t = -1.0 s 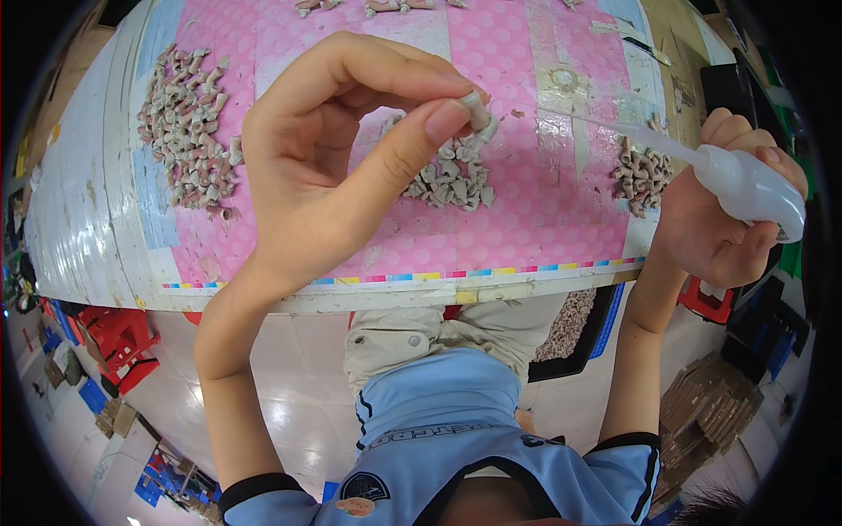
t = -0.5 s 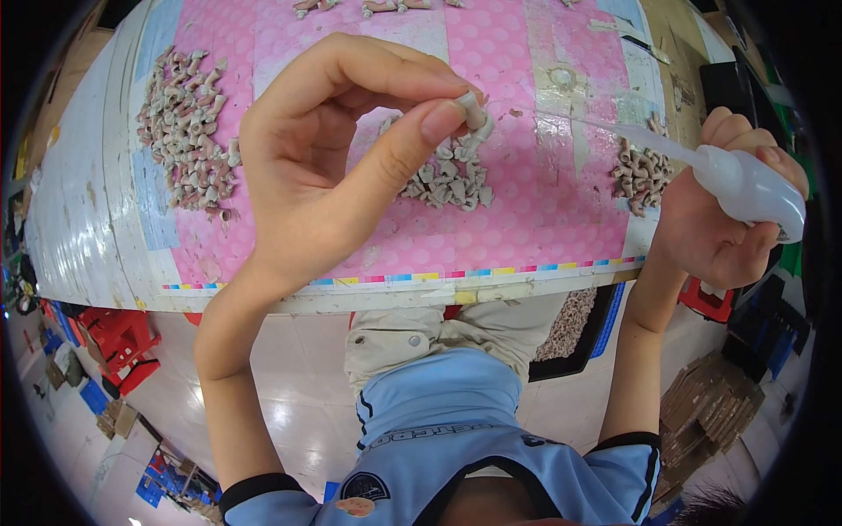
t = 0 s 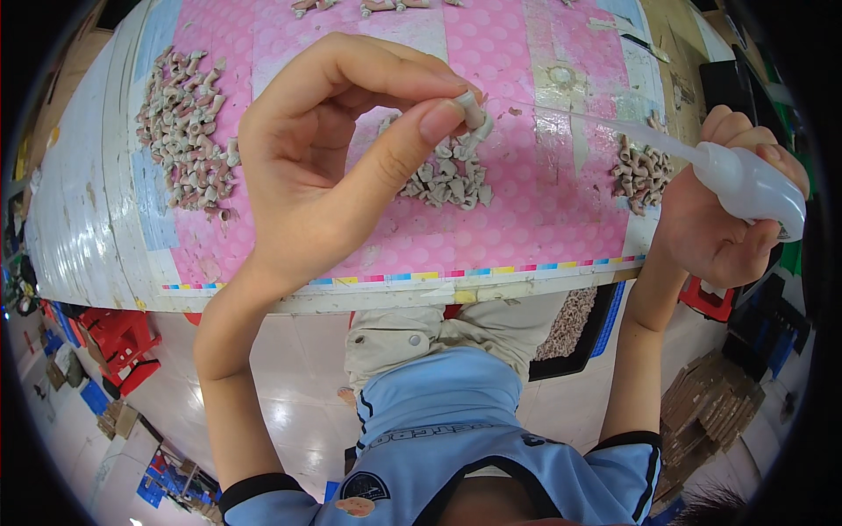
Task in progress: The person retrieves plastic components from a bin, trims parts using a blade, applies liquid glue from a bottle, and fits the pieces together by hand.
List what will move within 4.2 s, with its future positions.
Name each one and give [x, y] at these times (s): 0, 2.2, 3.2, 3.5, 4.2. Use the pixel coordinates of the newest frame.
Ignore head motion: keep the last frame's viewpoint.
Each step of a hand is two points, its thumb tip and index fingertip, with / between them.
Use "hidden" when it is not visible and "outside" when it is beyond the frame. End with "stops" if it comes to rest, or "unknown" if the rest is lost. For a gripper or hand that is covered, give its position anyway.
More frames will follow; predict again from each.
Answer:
translucent glue bottle with long nozzle: [747, 184] [746, 186] [768, 177] [732, 79] [547, 56]
assembled pink and white plastic limb: hidden hidden [473, 118] [460, 108] [306, 17]
right hand: [774, 235]/[774, 137] [773, 240]/[774, 140] [795, 226]/[786, 132] [759, 134]/[714, 63] [542, 69]/[560, 44]

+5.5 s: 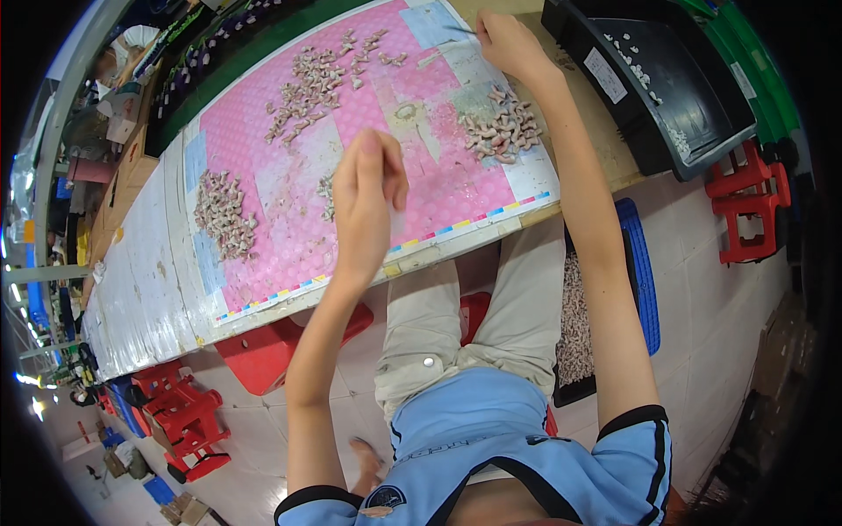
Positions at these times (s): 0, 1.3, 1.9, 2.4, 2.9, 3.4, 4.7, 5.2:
translucent glue bottle with long nozzle: hidden [425, 334] [428, 336] [449, 340] [447, 330] [443, 336] hidden [441, 361]
craft knife with dark blade: [474, 33] [492, 285] [509, 250] [496, 252] [490, 251] [487, 250] [470, 257] [495, 251]
left hand: [370, 136]/[398, 167] [445, 305]/[449, 326] [443, 301]/[449, 328] [455, 272]/[464, 308] stops
right hand: [481, 33]/[485, 28] [512, 264]/[541, 286] [525, 253]/[519, 250] [505, 257]/[512, 253] [500, 255]/[508, 253] [501, 251]/[504, 251] [480, 261]/[480, 258] [500, 257]/[502, 255]

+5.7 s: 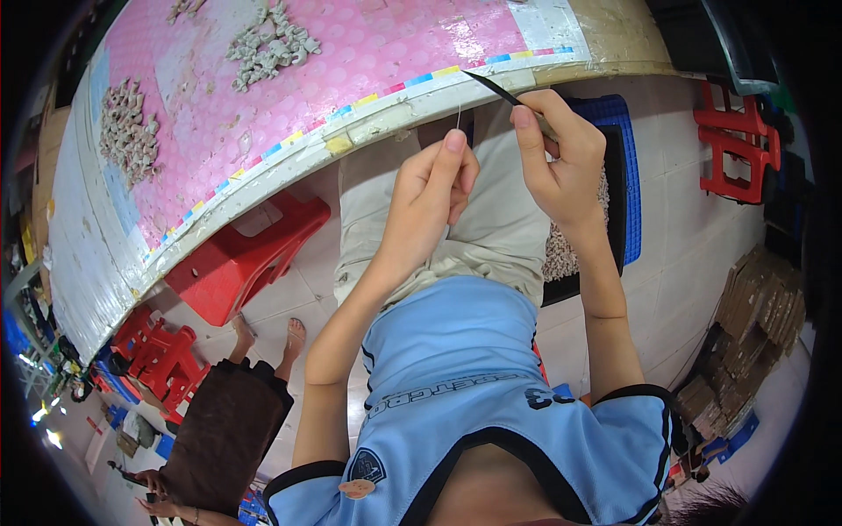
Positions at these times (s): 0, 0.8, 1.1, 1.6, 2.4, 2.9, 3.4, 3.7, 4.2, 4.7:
translucent glue bottle with long nozzle: [443, 224] [438, 224] [439, 224] [440, 242] [437, 224] [439, 225] [468, 250] [453, 248] [439, 218] hidden
craft knife with dark blade: [514, 101] [501, 117] [496, 116] [499, 111] [495, 120] [489, 117] [483, 112] [510, 111] [496, 123] [493, 118]
left hand: [451, 130]/[463, 187] [447, 138]/[459, 193] [447, 139]/[460, 195] [452, 164]/[466, 215] [448, 142]/[459, 193] [450, 146]/[466, 197] [486, 176]/[491, 223] [472, 173]/[481, 219] [449, 141]/[463, 191] unknown
right hand: [517, 110]/[522, 111] [508, 122]/[514, 119] [506, 125]/[510, 122] [504, 119]/[508, 116] [504, 128]/[511, 123] [499, 127]/[502, 121] [492, 125]/[495, 117] [506, 118]/[517, 113] [501, 131]/[511, 123] [500, 128]/[509, 123]

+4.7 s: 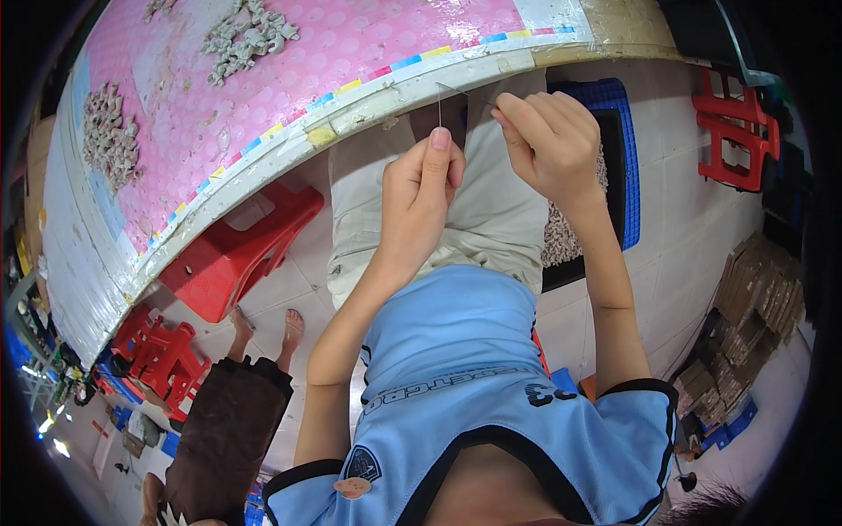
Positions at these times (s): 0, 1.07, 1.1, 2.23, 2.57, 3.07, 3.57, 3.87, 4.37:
translucent glue bottle with long nozzle: hidden [446, 257] [444, 254] [416, 131] [347, 146] [547, 112] outside outside outside
craft knife with dark blade: [488, 103] [587, 133] [594, 146] outside outside stops
right hand: [496, 113]/[505, 107] [583, 131]/[615, 115] [587, 137]/[621, 119] outside unknown

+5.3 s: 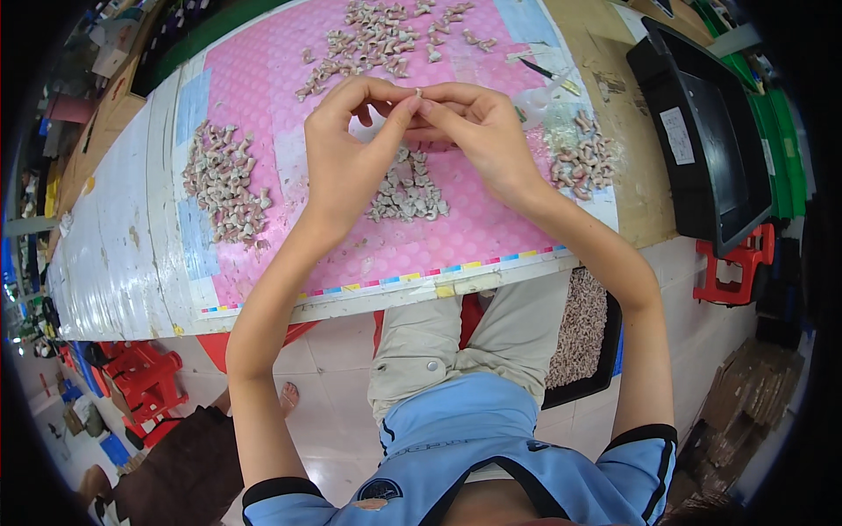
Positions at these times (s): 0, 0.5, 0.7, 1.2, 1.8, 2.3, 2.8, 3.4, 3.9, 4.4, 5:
pink and white plastic limb piece: [418, 95] [424, 108] [420, 115] [433, 107] [426, 116] [424, 115] [425, 115] [429, 118] [436, 147] [437, 155] [422, 147]
small white plastic joint piece: hidden hidden [401, 152] [406, 107] [414, 113] [412, 112] [417, 112] [428, 127] [438, 157] [442, 161] [424, 152]
left hand: [410, 106]/[405, 99] [401, 155]/[396, 142] [400, 158]/[398, 139] [398, 113]/[403, 99] [406, 117]/[407, 104] [406, 119]/[412, 102] [404, 118]/[418, 109] [413, 126]/[431, 109] [424, 171]/[437, 139] [435, 179]/[432, 149] [428, 163]/[417, 135]
right hand: [426, 103]/[412, 99] [442, 112]/[426, 109] [439, 114]/[422, 116] [450, 99]/[434, 107] [437, 115]/[428, 120] [438, 118]/[430, 114] [442, 115]/[432, 118] [448, 124]/[433, 129] [454, 137]/[437, 139] [450, 133]/[420, 134] [434, 135]/[413, 128]

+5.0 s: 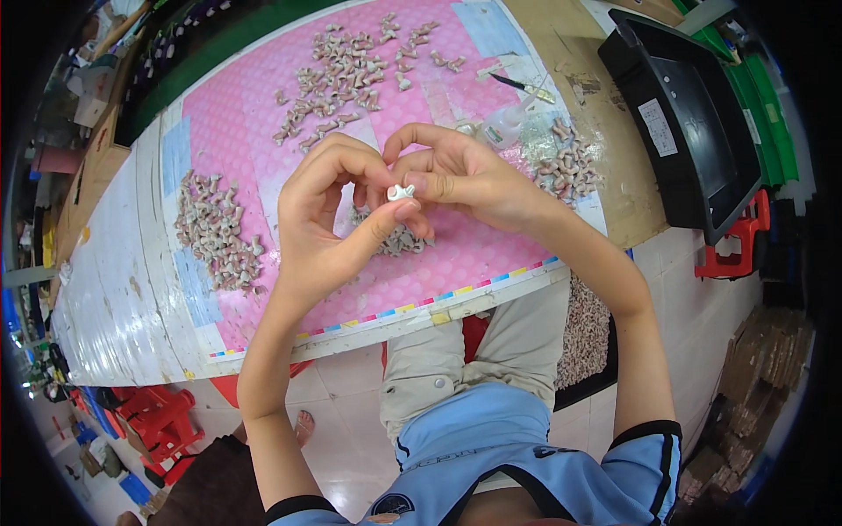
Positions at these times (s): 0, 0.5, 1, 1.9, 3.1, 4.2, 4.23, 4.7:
translucent glue bottle with long nozzle: [504, 126] [511, 126] [468, 81] [609, 72] [587, 121] stops
pink and white plastic limb piece: [399, 188] [409, 187] [380, 158] [383, 153] [398, 177] stops
small white plastic joint piece: [401, 193] [407, 197] [383, 172] [392, 167] [401, 188] stops
left hand: [406, 204]/[392, 178] [410, 208]/[396, 191] [371, 170]/[374, 142] [358, 159]/[369, 140] [386, 180]/[388, 160] stops
right hand: [408, 177]/[388, 167] [524, 150]/[546, 133] [463, 91]/[464, 70] [657, 90]/[603, 56] [653, 148]/[608, 79] [648, 153]/[602, 81] [650, 153]/[602, 83] [659, 157]/[604, 88]

